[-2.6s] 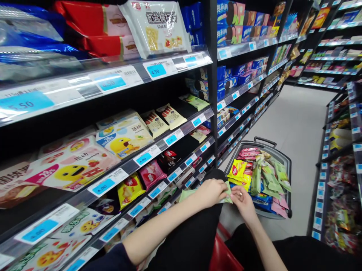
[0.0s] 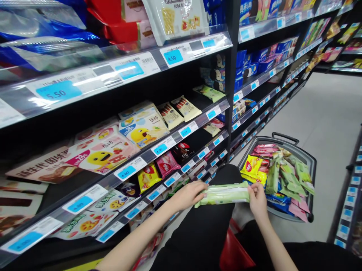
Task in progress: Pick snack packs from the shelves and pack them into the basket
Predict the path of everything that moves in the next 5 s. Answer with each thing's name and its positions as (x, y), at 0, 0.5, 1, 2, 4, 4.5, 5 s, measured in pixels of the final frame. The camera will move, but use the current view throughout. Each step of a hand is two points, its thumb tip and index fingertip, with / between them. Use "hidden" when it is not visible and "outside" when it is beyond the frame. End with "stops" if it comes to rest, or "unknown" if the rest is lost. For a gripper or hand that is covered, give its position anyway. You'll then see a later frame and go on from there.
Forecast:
light green Franzzi snack pack: (223, 194) (224, 197) (225, 198) (230, 185) (265, 175) stops
cream Franzzi snack pack: (186, 108) (186, 108) (186, 108) (186, 108) (186, 108) (186, 108) (198, 121)
left hand: (207, 195)/(209, 192) (206, 194)/(203, 192) (201, 193)/(197, 202) (205, 181)/(204, 181) (219, 99)/(221, 92) (219, 97)/(214, 94) unknown
right hand: (249, 186)/(251, 188) (249, 185)/(251, 187) (247, 188)/(250, 194) (258, 190)/(259, 182) unknown

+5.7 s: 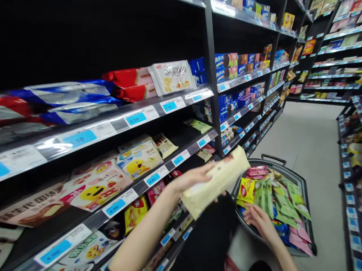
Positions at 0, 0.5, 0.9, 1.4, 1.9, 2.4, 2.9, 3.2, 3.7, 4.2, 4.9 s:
cream Franzzi snack pack: (215, 182) (220, 247) (215, 255) (218, 231) (213, 238) (219, 235) (217, 233) (213, 228) (215, 225) (217, 225) (218, 225)
left hand: (213, 177)/(223, 163) (218, 235)/(230, 222) (226, 231)/(231, 219) (202, 216)/(197, 195) (199, 246)/(201, 212) (214, 236)/(212, 235) (232, 232)/(229, 227) (231, 225)/(228, 223) (233, 216)/(230, 215) (238, 216)/(235, 214) (237, 216)/(235, 215)
right hand: (250, 210)/(245, 209) (248, 219)/(244, 210) (240, 213)/(238, 205) (231, 255)/(223, 226) (224, 247)/(217, 230) (229, 239)/(225, 226) (235, 230)/(231, 221) (238, 224)/(240, 232) (241, 219)/(242, 226) (243, 219)/(242, 218) (242, 223)/(243, 225)

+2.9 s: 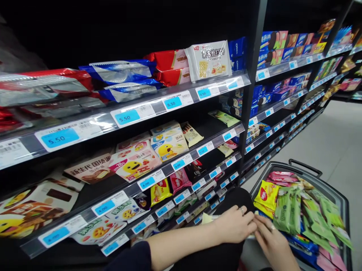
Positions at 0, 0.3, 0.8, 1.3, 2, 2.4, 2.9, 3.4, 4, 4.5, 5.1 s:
cream Franzzi snack pack: (235, 227) (231, 221) (234, 219) (236, 219) (237, 220) (239, 218) (243, 211) (239, 213) (233, 222) (234, 223) (238, 230)
left hand: (252, 230)/(249, 225) (251, 224)/(247, 221) (254, 215)/(250, 213) (260, 216)/(257, 214) (259, 217)/(256, 215) (260, 216)/(263, 219) (264, 225)/(267, 223) (260, 216)/(258, 212) (244, 220)/(242, 219) (243, 221)/(236, 216) (221, 224)/(219, 220)
right hand: (254, 230)/(251, 219) (258, 224)/(259, 232) (263, 221)/(263, 228) (265, 222)/(263, 220) (264, 225)/(262, 227) unknown

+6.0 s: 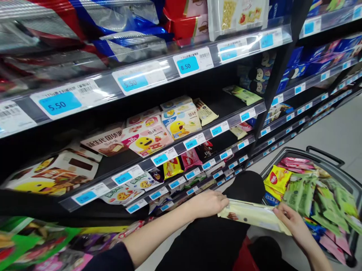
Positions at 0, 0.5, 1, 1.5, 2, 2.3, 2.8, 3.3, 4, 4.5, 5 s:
cream Franzzi snack pack: (253, 215) (252, 214) (251, 213) (247, 212) (258, 197) (334, 201) (331, 177) (326, 175) hidden hidden hidden
green snack pack: hidden hidden hidden hidden hidden hidden (337, 200) (342, 200) (332, 181) (326, 170) (327, 167)
left hand: (225, 205)/(224, 207) (220, 205)/(224, 205) (223, 200)/(219, 206) (226, 201)/(226, 207) (238, 185)/(236, 188) (261, 187)/(262, 181) (255, 186)/(260, 180) (260, 185)/(260, 177) stops
right hand: (274, 208)/(284, 219) (272, 207)/(281, 217) (274, 205)/(281, 215) (270, 205)/(267, 200) (292, 208)/(280, 197) outside (341, 188)/(337, 186) (334, 191)/(330, 182) unknown

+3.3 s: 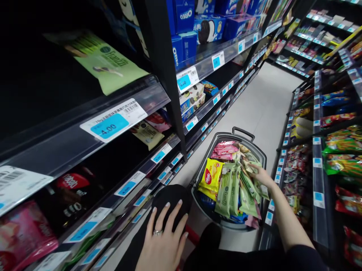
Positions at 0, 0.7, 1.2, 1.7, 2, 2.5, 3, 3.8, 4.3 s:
green snack pack: (257, 181) (251, 165) (247, 155) (248, 156) (248, 156) hidden hidden hidden hidden
green snack pack: (249, 188) (249, 188) (249, 188) (249, 188) (249, 180) (251, 172) (253, 165) (249, 159) hidden
green snack pack: (247, 202) (247, 202) (247, 202) (247, 202) (247, 202) (247, 202) (247, 202) (266, 163) hidden
left hand: (189, 231)/(189, 214) (189, 231)/(188, 214) (191, 229)/(189, 213) (191, 229)/(190, 212) (190, 231)/(189, 213) (190, 231)/(188, 214) (191, 225)/(190, 210) (188, 229)/(188, 212) (189, 224)/(189, 208)

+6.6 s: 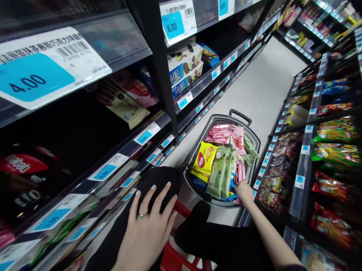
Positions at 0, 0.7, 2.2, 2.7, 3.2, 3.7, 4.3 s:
bunch of pink snack packs: (240, 175) (243, 184) hidden (246, 185) (248, 190) (285, 204) (293, 200)
light green snack pack: (227, 174) (227, 174) (227, 174) (227, 174) (227, 174) (230, 165) (241, 170)
left hand: (176, 212)/(177, 196) (177, 213)/(178, 196) (177, 214)/(178, 197) (178, 213)/(179, 197) (178, 214)/(179, 198) (231, 178)/(233, 165) (248, 188)/(243, 171)
right hand: (233, 183)/(244, 182) (243, 184)/(245, 184) unknown

